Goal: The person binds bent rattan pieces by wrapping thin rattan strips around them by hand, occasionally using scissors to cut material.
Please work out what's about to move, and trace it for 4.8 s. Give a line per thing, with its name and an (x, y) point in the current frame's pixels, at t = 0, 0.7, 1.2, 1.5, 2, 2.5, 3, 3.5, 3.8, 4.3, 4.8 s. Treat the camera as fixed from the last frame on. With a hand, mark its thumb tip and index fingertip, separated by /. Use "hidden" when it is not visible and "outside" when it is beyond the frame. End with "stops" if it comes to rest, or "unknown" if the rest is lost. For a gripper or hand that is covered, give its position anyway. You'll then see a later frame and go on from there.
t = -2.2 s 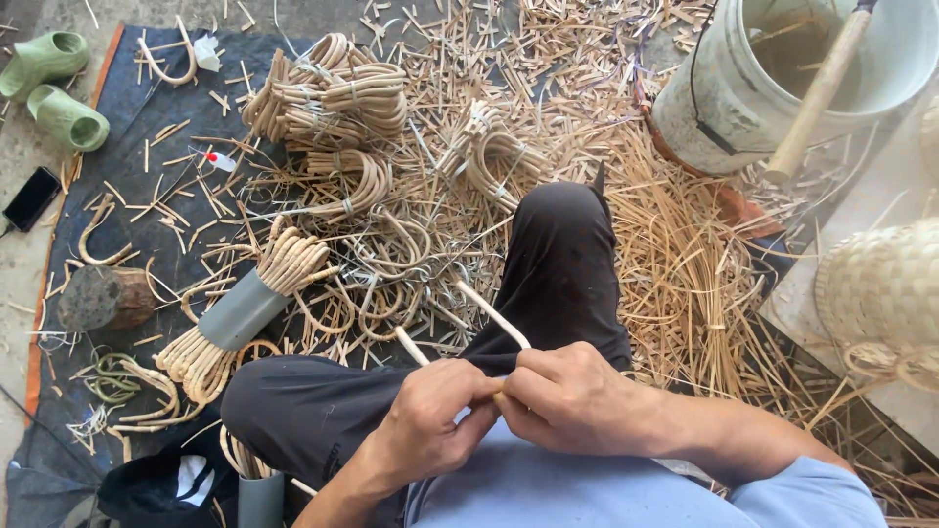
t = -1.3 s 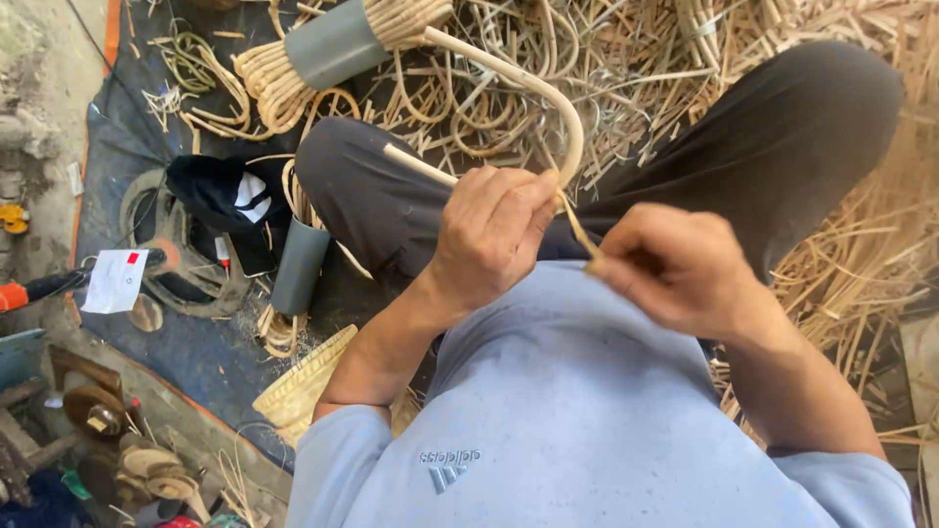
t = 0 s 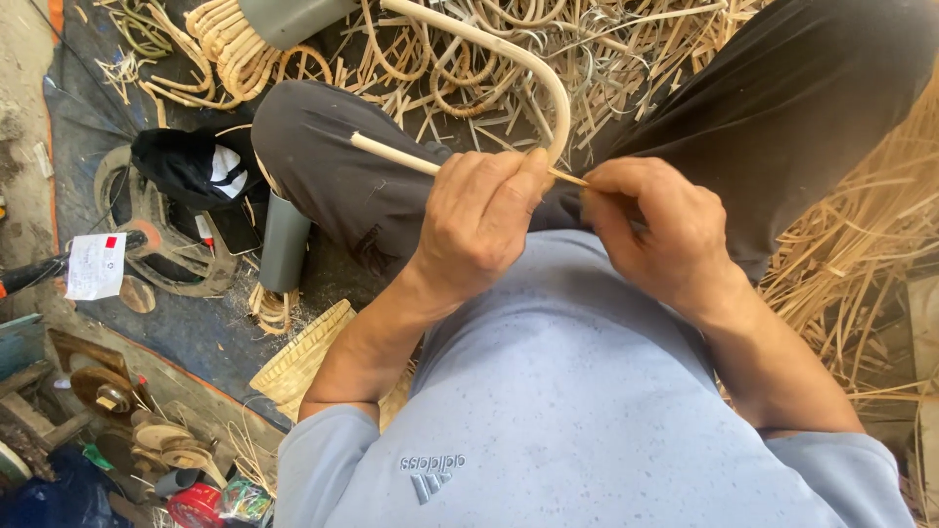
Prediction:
U-shaped bent rattan piece: (558, 147) (563, 151) (571, 119) (556, 98) (556, 95) (565, 112) (602, 139) (581, 96) (596, 97) (569, 73) (550, 65)
thin rattan binding strip: (572, 179) (572, 194) (558, 154) (539, 133) (539, 125) (555, 133) (589, 123) (590, 132) (586, 143) (566, 104) (543, 94)
left hand: (546, 177)/(542, 149) (547, 188)/(540, 158) (524, 148)/(539, 132) (508, 118)/(524, 104) (509, 116)/(526, 104) (527, 125)/(550, 115) (565, 147)/(584, 145) (557, 134)/(561, 100) (565, 133)/(566, 100) (533, 104)/(539, 80) (507, 85)/(522, 72)
right hand: (589, 186)/(604, 167) (594, 216)/(591, 222) (578, 175)/(568, 186) (553, 151)/(551, 159) (550, 136)/(555, 139) (577, 142)/(578, 159) (608, 121)/(608, 107) (611, 157)/(618, 130) (609, 164)/(598, 173) (587, 126)/(580, 134) (556, 107)/(554, 112)

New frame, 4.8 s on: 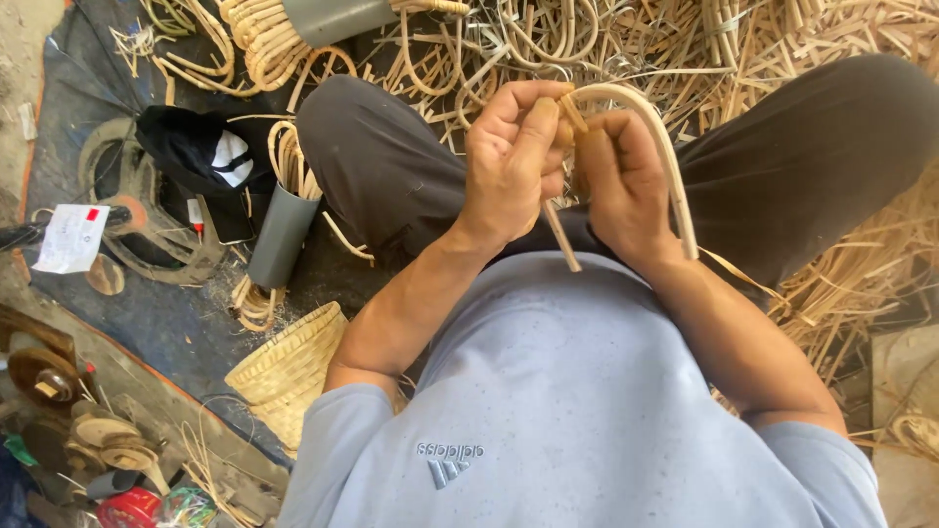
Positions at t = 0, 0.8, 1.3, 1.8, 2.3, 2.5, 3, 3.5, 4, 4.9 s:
U-shaped bent rattan piece: (590, 92) (603, 149) (655, 117) (615, 113) (604, 110) (594, 109) (566, 88) (575, 109) (602, 153) (607, 111)
thin rattan binding strip: (577, 119) (595, 147) (634, 155) (611, 163) (599, 151) (589, 146) (562, 123) (581, 139) (599, 126) (595, 151)
left hand: (546, 104)/(562, 94) (578, 157)/(589, 148) (619, 177)/(623, 149) (599, 140)/(597, 116) (574, 133)/(573, 105) (564, 127)/(566, 109) (539, 106)/(546, 93) (543, 117)/(553, 107) (579, 149)/(582, 151) (579, 120)/(585, 104)
right hand: (588, 133)/(584, 137) (601, 148)/(604, 150) (693, 167)/(660, 137) (621, 188)/(636, 170) (621, 177)/(616, 181) (611, 170)/(597, 178) (572, 155)/(564, 161) (596, 161)/(588, 169) (616, 108)/(621, 95) (608, 181)/(596, 168)

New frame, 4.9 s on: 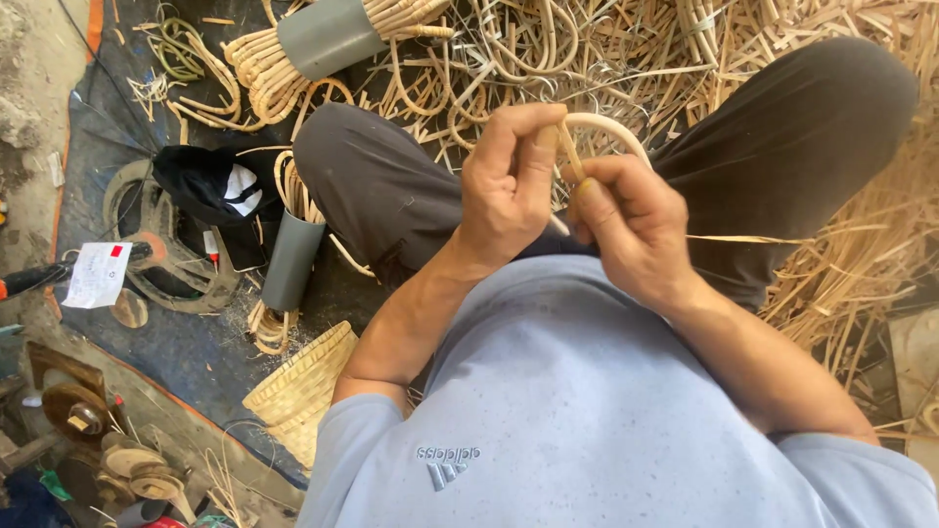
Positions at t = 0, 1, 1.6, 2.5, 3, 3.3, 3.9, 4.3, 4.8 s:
U-shaped bent rattan piece: (578, 120) (577, 120) (586, 159) (584, 151) (578, 149) (545, 123) (585, 157) (591, 135) (550, 116)
thin rattan binding strip: (574, 158) (571, 136) (592, 142) (586, 174) (578, 174) (551, 161) (592, 128) (585, 167) (560, 163)
left hand: (553, 130)/(557, 115) (555, 131)/(556, 121) (561, 156)/(572, 149) (568, 172)/(573, 154) (559, 167)/(564, 140) (520, 132)/(532, 121) (574, 152)/(582, 145) (575, 145)/(577, 125) (523, 124)/(531, 115)
right hand: (589, 186)/(576, 175) (581, 165)/(585, 149) (593, 124)/(594, 122) (600, 180)/(588, 171) (591, 185)/(575, 166) (565, 191)/(564, 189) (635, 107)/(613, 95) (590, 199)/(595, 192) (581, 198)/(569, 205)

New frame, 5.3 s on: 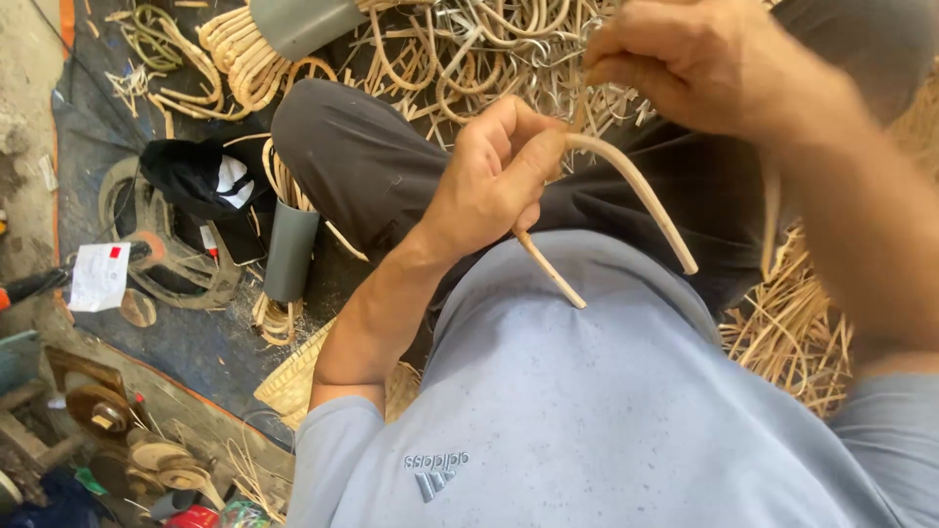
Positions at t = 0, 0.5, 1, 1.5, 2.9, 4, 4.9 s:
U-shaped bent rattan piece: (572, 141) (549, 93) (546, 111) (556, 127) (527, 149) (540, 159) (510, 105)
thin rattan binding strip: (581, 106) (558, 140) (551, 132) (560, 147) (548, 179) (550, 173) (608, 133)
left hand: (555, 137)/(558, 138) (529, 93)/(544, 88) (522, 111)/(534, 100) (536, 129)/(547, 121) (515, 144)/(526, 139) (525, 159)/(536, 151) (513, 116)/(507, 93)
right hand: (595, 79)/(604, 62) (583, 166)/(571, 152) (569, 128)/(568, 130) (567, 184)/(570, 166) (566, 216)/(556, 199) (564, 179)/(566, 174) (689, 164)/(684, 157)

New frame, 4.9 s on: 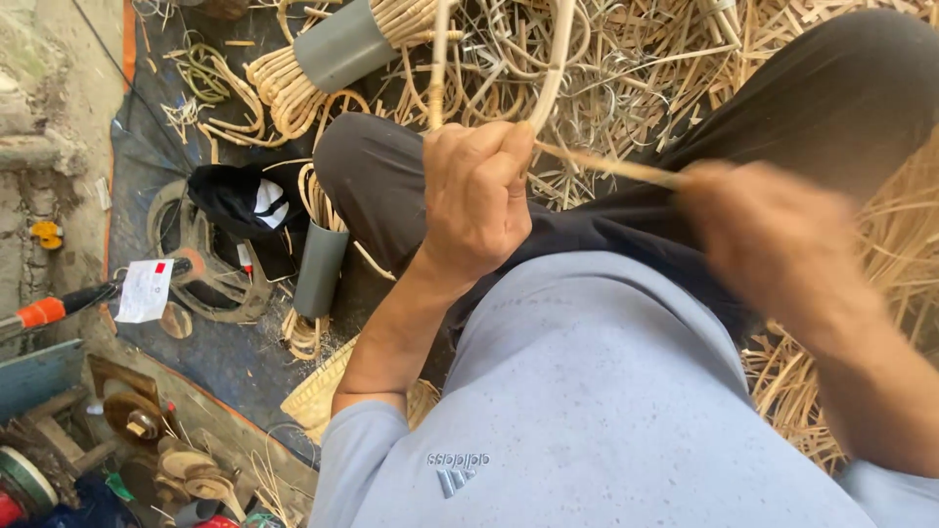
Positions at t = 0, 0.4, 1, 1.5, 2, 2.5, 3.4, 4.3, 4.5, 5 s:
U-shaped bent rattan piece: (525, 138) (562, 140) (573, 164) (538, 152) (571, 201) (561, 170) (395, 99) (533, 155) (527, 147) (530, 155)
thin rattan binding strip: (616, 167) (613, 222) (587, 191) (562, 188) (595, 174) (576, 190) (622, 185) (554, 185) (552, 184) (571, 180)
left hand: (528, 148)/(523, 128) (553, 152)/(546, 140) (558, 180)/(561, 159) (521, 163)/(534, 149) (563, 189)/(575, 193) (550, 180)/(561, 156) (390, 111)/(382, 88) (523, 168)/(521, 143) stops
right hand: (692, 199)/(688, 193) (661, 313)/(660, 275) (609, 209)/(599, 207) (581, 226)/(585, 224) (598, 148)/(606, 140) (577, 239)/(575, 212) (784, 327)/(772, 290) (558, 215)/(560, 211) (567, 224)/(574, 218) (592, 202)/(600, 182)

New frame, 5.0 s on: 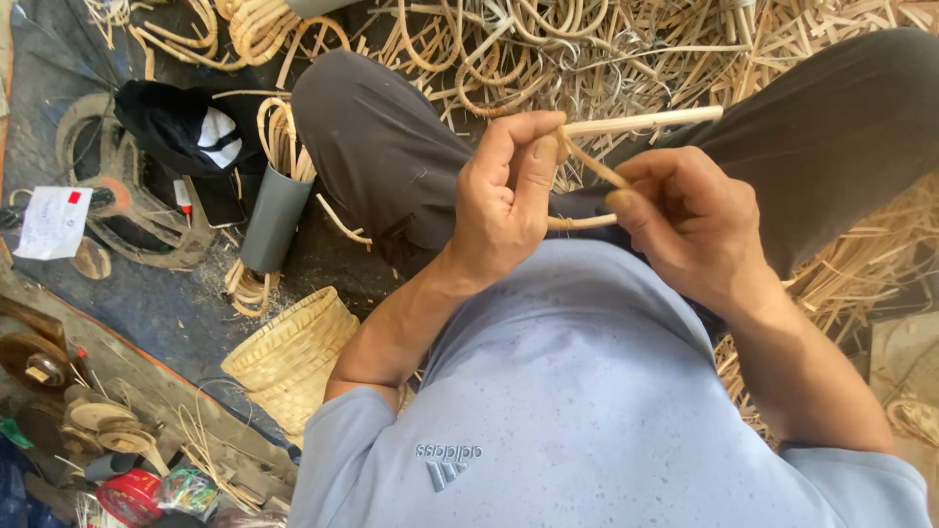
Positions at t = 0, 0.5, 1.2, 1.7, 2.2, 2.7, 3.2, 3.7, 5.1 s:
U-shaped bent rattan piece: (559, 133) (567, 143) (582, 159) (606, 175) (604, 179) (588, 164) (578, 160) (570, 153) (584, 191)
thin rattan binding strip: (596, 167) (588, 171) (604, 192) (611, 202) (616, 196) (616, 188) (594, 188) (608, 179) (603, 189)
left hand: (550, 144)/(555, 120) (557, 159)/(559, 126) (578, 175)/(571, 144) (595, 193)/(607, 169) (589, 190)/(599, 178) (579, 181)/(586, 154) (569, 175)/(571, 146) (561, 167)/(565, 138) (579, 189)/(590, 181)
right hand: (617, 195)/(627, 173) (610, 194)/(616, 186) (637, 215)/(623, 223) (625, 211)/(601, 208) (636, 204)/(624, 198) (636, 199)/(652, 197) (610, 216)/(610, 197) (637, 214)/(648, 206) (662, 205)/(642, 176)

